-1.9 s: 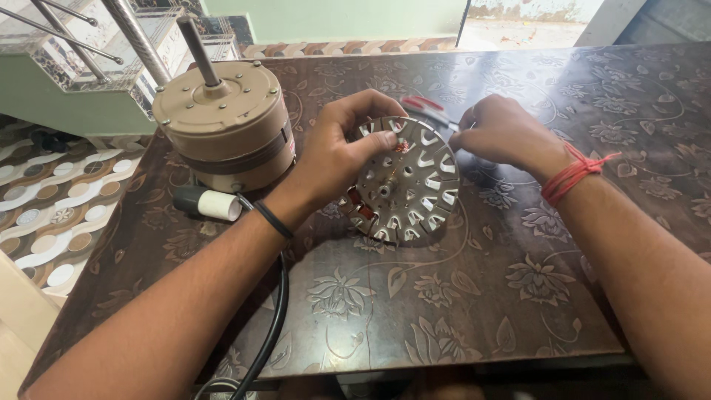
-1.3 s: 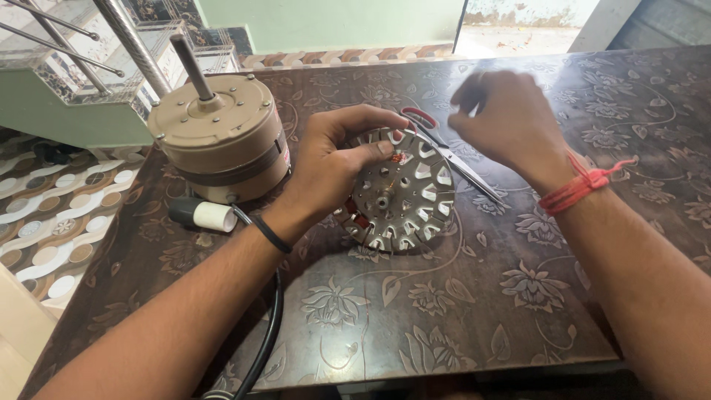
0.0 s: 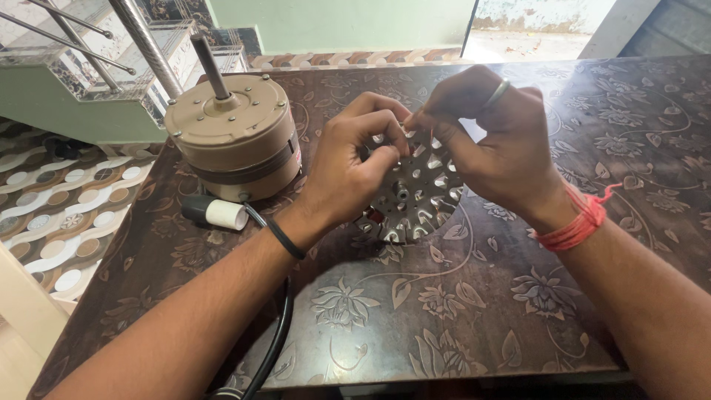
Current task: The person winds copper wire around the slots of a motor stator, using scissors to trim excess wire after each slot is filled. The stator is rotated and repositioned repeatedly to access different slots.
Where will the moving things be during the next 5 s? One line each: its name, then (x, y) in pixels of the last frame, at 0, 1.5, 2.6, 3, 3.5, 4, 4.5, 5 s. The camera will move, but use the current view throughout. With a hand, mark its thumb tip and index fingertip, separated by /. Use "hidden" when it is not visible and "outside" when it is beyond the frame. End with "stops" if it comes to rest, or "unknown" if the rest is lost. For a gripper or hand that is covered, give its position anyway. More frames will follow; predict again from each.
thin copper wire: (409, 131) (411, 156) (406, 150) (404, 152) (410, 153) (413, 161) (413, 165) hidden
left hand: (390, 150)/(395, 158) (393, 138)/(405, 124) (376, 142)/(403, 124) (385, 146)/(412, 131) (385, 143)/(412, 132) (395, 150)/(405, 155) (405, 163)/(405, 157) (392, 156)/(392, 139)
right hand: (425, 109)/(428, 107) (424, 166)/(435, 179) (416, 141)/(434, 172) (413, 151)/(432, 170) (421, 157)/(434, 175) (422, 183)/(444, 201) (419, 183)/(436, 209) (408, 189)/(405, 197)

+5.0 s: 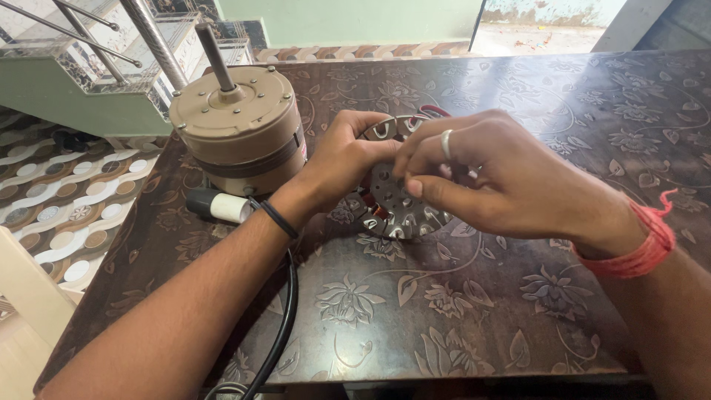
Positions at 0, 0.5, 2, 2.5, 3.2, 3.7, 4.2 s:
scissors with red and black handles: (437, 113) (437, 113) (437, 113) (437, 113) (437, 113) (437, 113) (459, 128)
left hand: (397, 148)/(397, 131) (401, 139)/(379, 115) (399, 131)/(404, 147) (412, 139)/(419, 105) (417, 143)/(420, 119) (405, 134)/(418, 118) (404, 134)/(420, 116)
right hand: (414, 181)/(410, 190) (377, 217)/(394, 215) (435, 181)/(401, 183) (420, 158)/(403, 164) (348, 371)/(330, 346) (478, 143)/(497, 134) (471, 145)/(472, 147)

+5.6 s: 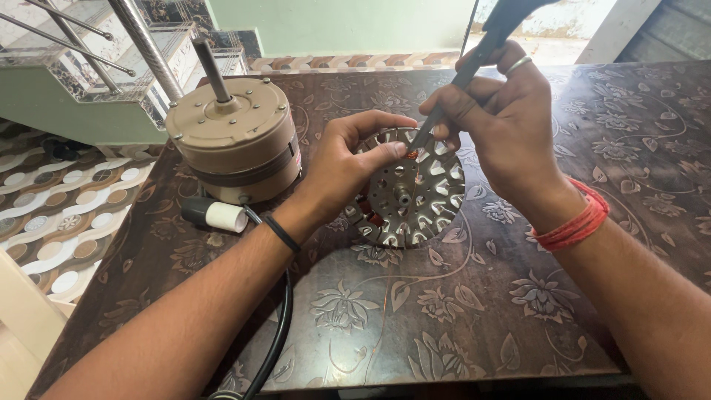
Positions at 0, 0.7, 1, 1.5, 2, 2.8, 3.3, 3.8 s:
round slotted metal motor stator: (408, 189) (402, 189) (405, 190) (405, 187) (398, 187) (376, 197) (373, 200) (364, 193)
scissors with red and black handles: (487, 47) (520, 70) (571, 54) (521, 66) (530, 66) (497, 69) (488, 64) (506, 79)
left hand: (400, 149)/(413, 128) (405, 151)/(406, 131) (408, 157)/(414, 125) (391, 146)/(387, 138) (384, 159)/(401, 130) (356, 156)/(391, 145) (364, 158)/(391, 149) (355, 149)/(376, 146)
right hand: (446, 89)/(463, 66) (434, 119)/(440, 117) (506, 57)/(509, 58) (453, 96)/(456, 93) (462, 89)/(465, 84) (461, 87)/(440, 90) (455, 91)/(441, 94) (433, 123)/(432, 129)

